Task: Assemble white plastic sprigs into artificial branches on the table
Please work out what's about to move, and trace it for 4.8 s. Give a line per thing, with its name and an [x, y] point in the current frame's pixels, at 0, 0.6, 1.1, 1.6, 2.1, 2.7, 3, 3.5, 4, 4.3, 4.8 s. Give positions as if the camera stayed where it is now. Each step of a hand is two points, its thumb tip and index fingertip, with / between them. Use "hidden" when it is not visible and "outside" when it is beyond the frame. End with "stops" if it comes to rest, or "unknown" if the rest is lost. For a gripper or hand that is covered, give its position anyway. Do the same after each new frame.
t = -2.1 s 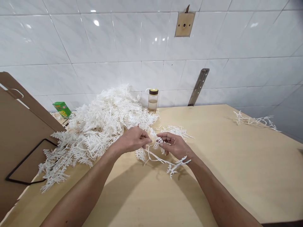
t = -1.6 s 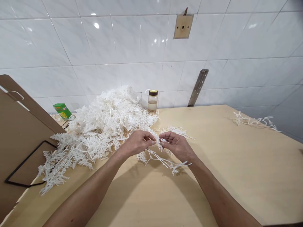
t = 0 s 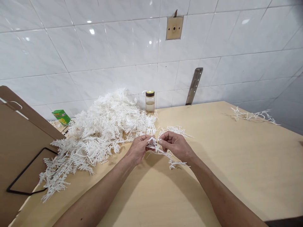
left hand: [156, 139]/[153, 142] [154, 136]/[151, 139] [158, 139]/[155, 143] [155, 138]/[150, 142] [158, 141]/[156, 146] [160, 144]/[153, 150] [160, 143]/[155, 149] [161, 143]/[157, 150] [161, 144]/[157, 150] [160, 144]/[156, 150] [159, 142]/[155, 149]
right hand: [159, 142]/[161, 142] [158, 142]/[158, 145] [161, 139]/[163, 141] [160, 140]/[160, 142] [162, 139]/[162, 141] [162, 142]/[160, 142] [162, 143]/[161, 146] [163, 144]/[160, 145] [169, 138]/[169, 139] [163, 139]/[163, 141] [161, 151]/[162, 152]

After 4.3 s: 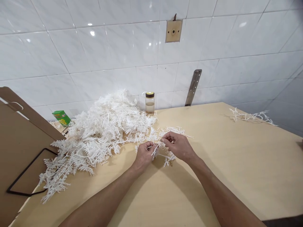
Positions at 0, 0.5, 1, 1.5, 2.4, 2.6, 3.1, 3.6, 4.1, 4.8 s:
white plastic branch with sprigs: [162, 153] [160, 153] [150, 161] [157, 160] stops
left hand: [160, 144]/[156, 150] [159, 143]/[156, 149] [156, 138]/[153, 145] [158, 144]/[156, 152] [158, 142]/[156, 149] stops
right hand: [163, 139]/[163, 141] [161, 151]/[162, 152] [150, 170]/[150, 172] [166, 138]/[166, 141] [160, 143]/[157, 146] [161, 144]/[158, 145] [160, 143]/[158, 144] [161, 142]/[159, 145] [175, 133]/[175, 135] [160, 143]/[158, 146]

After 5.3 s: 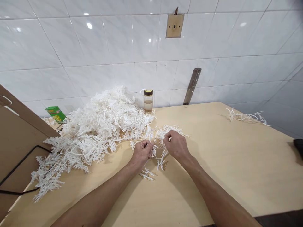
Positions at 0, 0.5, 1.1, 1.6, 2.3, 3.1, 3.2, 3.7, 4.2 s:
right hand: [167, 138]/[166, 140] [160, 139]/[160, 141] [155, 144]/[154, 146] [157, 144]/[157, 147] [166, 139]/[164, 141] [155, 144]/[154, 145] [156, 144]/[155, 144] [157, 145]/[155, 143] [158, 146]/[153, 144]

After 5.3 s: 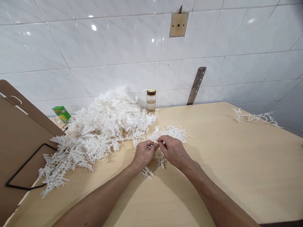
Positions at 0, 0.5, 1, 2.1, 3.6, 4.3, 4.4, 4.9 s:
right hand: [161, 142]/[158, 144] [174, 132]/[174, 133] [158, 143]/[159, 145] [174, 135]/[173, 137] [160, 138]/[161, 146] [161, 141]/[161, 144] [162, 142]/[161, 144] [171, 138]/[170, 140]

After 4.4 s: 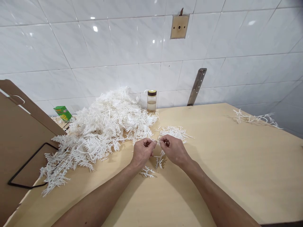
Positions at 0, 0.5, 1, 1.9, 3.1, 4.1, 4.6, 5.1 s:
left hand: [158, 142]/[155, 147] [158, 142]/[153, 148] [158, 140]/[154, 146] [158, 142]/[155, 148] [156, 140]/[154, 144] [154, 138]/[154, 139] [157, 140]/[157, 142] [154, 141]/[154, 139]
right hand: [162, 142]/[161, 144] [171, 139]/[171, 140] [159, 142]/[158, 143] [161, 143]/[161, 144] [157, 142]/[158, 147] [160, 145]/[158, 143] [159, 139]/[161, 146] [162, 140]/[163, 145]

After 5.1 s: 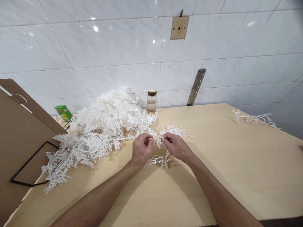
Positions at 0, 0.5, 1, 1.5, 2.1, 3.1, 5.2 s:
white plastic branch with sprigs: [160, 156] [159, 156] [159, 155] [158, 155] [158, 152] [156, 150] [163, 149]
left hand: [154, 139]/[154, 138] [158, 142]/[160, 143] [155, 141]/[155, 143] [154, 142]/[154, 146] [153, 139]/[153, 144] [154, 141]/[155, 144] [154, 145]/[159, 146]
right hand: [162, 139]/[163, 144] [161, 140]/[161, 144] [159, 142]/[158, 144] [158, 143]/[159, 146] [164, 140]/[165, 142] [158, 145]/[156, 146] unknown

